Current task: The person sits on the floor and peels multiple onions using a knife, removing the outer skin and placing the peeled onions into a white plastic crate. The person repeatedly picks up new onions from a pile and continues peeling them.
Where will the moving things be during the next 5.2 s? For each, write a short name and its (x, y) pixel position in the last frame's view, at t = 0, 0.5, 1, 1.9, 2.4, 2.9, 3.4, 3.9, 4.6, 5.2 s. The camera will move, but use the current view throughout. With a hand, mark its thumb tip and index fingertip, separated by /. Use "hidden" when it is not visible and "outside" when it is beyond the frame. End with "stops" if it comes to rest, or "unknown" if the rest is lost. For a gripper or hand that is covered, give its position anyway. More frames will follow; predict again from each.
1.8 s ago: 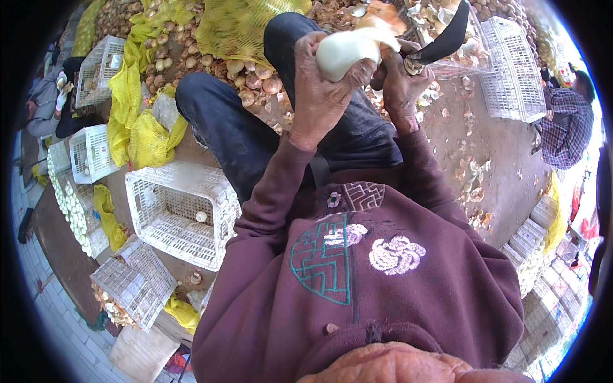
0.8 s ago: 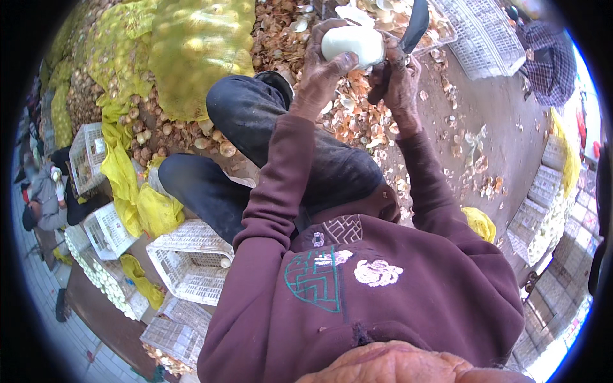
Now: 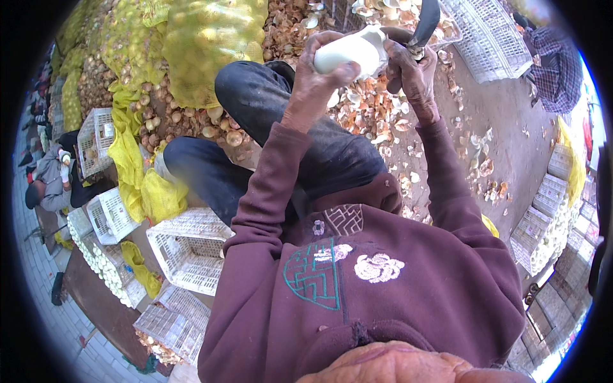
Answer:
curved knife: (422, 31) outside (408, 11) (198, 56) (173, 68) (196, 90) (219, 74) (277, 72) (267, 119) (271, 116)
white peeled onion: (349, 56) (317, 33) (197, 237) (203, 251) stops
medium onion: hidden hidden (191, 203) (207, 182) (170, 177) (132, 180) (188, 121) (197, 138) (182, 156) (196, 161)
left hand: (358, 66)/(343, 37) (263, 28)/(328, 10) (179, 254)/(182, 241) (213, 171)/(214, 183) (183, 175)/(179, 169) (147, 183)/(144, 144) (226, 123)/(181, 96) (196, 142)/(216, 106) (199, 151)/(187, 125) (195, 156)/(217, 131)
right hand: (388, 42)/(385, 33) (426, 1)/(429, 8) (403, 13)/(404, 19) (201, 51)/(204, 66) (173, 71)/(189, 76) (210, 127)/(213, 104) (218, 111)/(220, 112) (281, 123)/(276, 98) (293, 131)/(288, 123) (300, 116)/(288, 106)

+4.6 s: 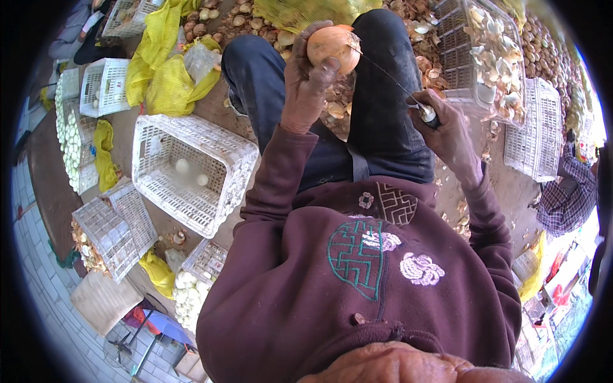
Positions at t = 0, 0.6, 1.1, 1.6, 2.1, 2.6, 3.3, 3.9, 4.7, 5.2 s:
curved knife: (397, 84) (396, 83) (400, 71) (468, 67) (523, 113) (499, 92) (504, 101) (487, 91) (434, 108) (436, 96)
medium onion: (333, 51) (344, 68) (352, 71) (414, 56) (477, 77) (474, 76) (451, 93) (463, 94) (454, 101) (460, 104)
left hand: (337, 61)/(327, 27) (329, 61)/(352, 58) (329, 62)/(367, 60) (406, 47)/(401, 53) (476, 80)/(469, 60) (470, 77)/(466, 54) (449, 79)/(449, 87) (432, 59)/(460, 92) (453, 127)/(448, 82) (460, 131)/(452, 80)
right hand: (413, 111)/(415, 102) (419, 103)/(420, 89) (425, 86)/(420, 72) (426, 88)/(419, 65) (481, 88)/(486, 79) (479, 94)/(471, 84) (474, 106)/(470, 90) (470, 106)/(470, 105) (442, 128)/(454, 106) (451, 129)/(458, 103)

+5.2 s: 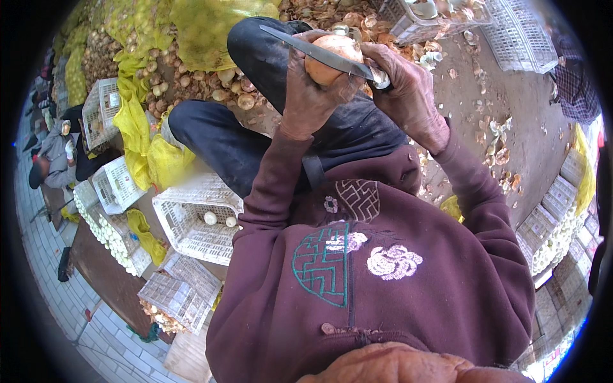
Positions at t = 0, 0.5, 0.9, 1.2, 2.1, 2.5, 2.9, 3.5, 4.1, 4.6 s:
curved knife: (333, 59) (371, 23) (393, 7) (453, 36) (335, 29) (333, 49) (332, 56) (346, 11) (345, 22) (350, 3)
medium onion: (333, 59) (369, 26) (398, 18) (359, 13) (274, 58) (272, 61) (272, 53) (298, 65) (309, 65) (309, 59)
left hand: (369, 81)/(328, 34) (409, 57)/outside (429, 47)/outside (392, 40)/outside (298, 80)/(264, 41) (297, 77)/(263, 47) (273, 57)/(272, 44) (309, 86)/(293, 43) (319, 82)/(304, 50) (320, 69)/(298, 43)
right hand: (376, 79)/(359, 49) (403, 49)/(398, 23) (428, 36)/(430, 16) (440, 59)/(439, 53) (333, 85)/(335, 75) (348, 95)/(357, 94) (337, 95)/(341, 96) (330, 53)/(327, 33) (334, 59)/(326, 46) (332, 42)/(325, 37)

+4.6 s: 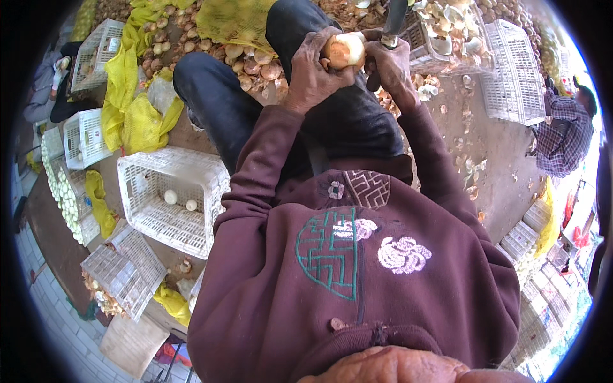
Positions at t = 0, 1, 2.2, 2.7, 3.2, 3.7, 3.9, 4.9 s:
curved knife: (395, 19) (448, 37) (426, 50) (412, 45) (391, 50) (405, 35) (405, 35) (384, 43)
medium onion: (344, 52) (373, 56) (375, 63) (370, 64) (348, 68) (356, 65) (354, 62) (337, 67)
left hand: (350, 64)/(341, 34) (359, 45)/(375, 51) (374, 53)/(373, 52) (373, 63)/(363, 51) (351, 76)/(348, 65) (365, 63)/(350, 53) (362, 85)/(347, 47) (349, 76)/(337, 55)
right hand: (366, 45)/(360, 40) (411, 52)/(407, 43) (400, 58)/(381, 69) (390, 59)/(379, 54) (369, 61)/(363, 60) (375, 49)/(369, 57) (373, 46)/(366, 53) (356, 58)/(353, 58)

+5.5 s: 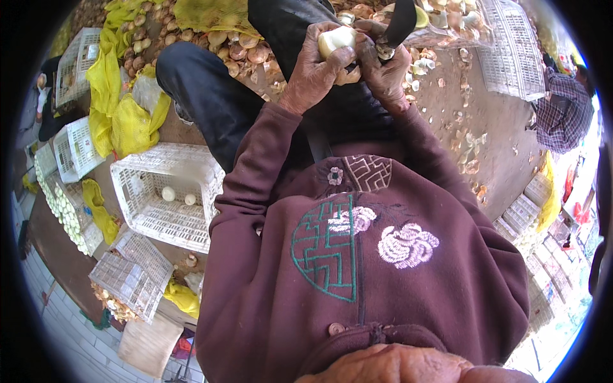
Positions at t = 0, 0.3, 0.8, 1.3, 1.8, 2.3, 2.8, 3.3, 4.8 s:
curved knife: (398, 27) (395, 15) (392, 21) (388, 28) (353, 40) (358, 45) (356, 46) (345, 29) (474, 13)
medium onion: (339, 45) (335, 40) (320, 40) (318, 38) (328, 43) (327, 42) (327, 41) (332, 43) (371, 24)
left hand: (351, 49)/(343, 30) (338, 40)/(338, 28) (321, 42)/(315, 25) (317, 35)/(314, 31) (331, 40)/(322, 37) (324, 36)/(321, 36) (324, 37)/(323, 36) (318, 39)/(328, 29) (389, 40)/(373, 6)
right hand: (359, 38)/(360, 26) (357, 31)/(359, 23) (355, 45)/(353, 37) (361, 53)/(364, 34) (354, 54)/(350, 25) (360, 56)/(350, 28) (355, 56)/(351, 28) (347, 51)/(343, 24) (450, 21)/(451, 20)

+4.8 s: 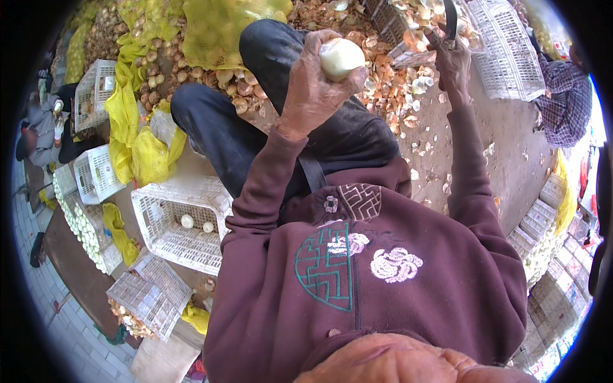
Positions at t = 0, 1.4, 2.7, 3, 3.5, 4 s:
curved knife: (450, 21) (422, 40) (431, 43) (483, 13) outside (208, 20)
medium onion: (342, 59) (334, 79) (312, 58) (168, 186) (181, 238) hidden
large pale unpeeled onion: hidden hidden hidden (177, 125) (177, 125) (191, 123)
left hand: (362, 71)/(343, 40) (330, 71)/(334, 63) (297, 61)/(307, 44) (170, 188)/(165, 184) (169, 180)/(165, 181) (199, 116)/(191, 131)
right hand: (428, 36)/(430, 34) (384, 61)/(382, 51) (422, 54)/(418, 43) (472, 19)/(480, 32) outside (211, 42)/(226, 40)

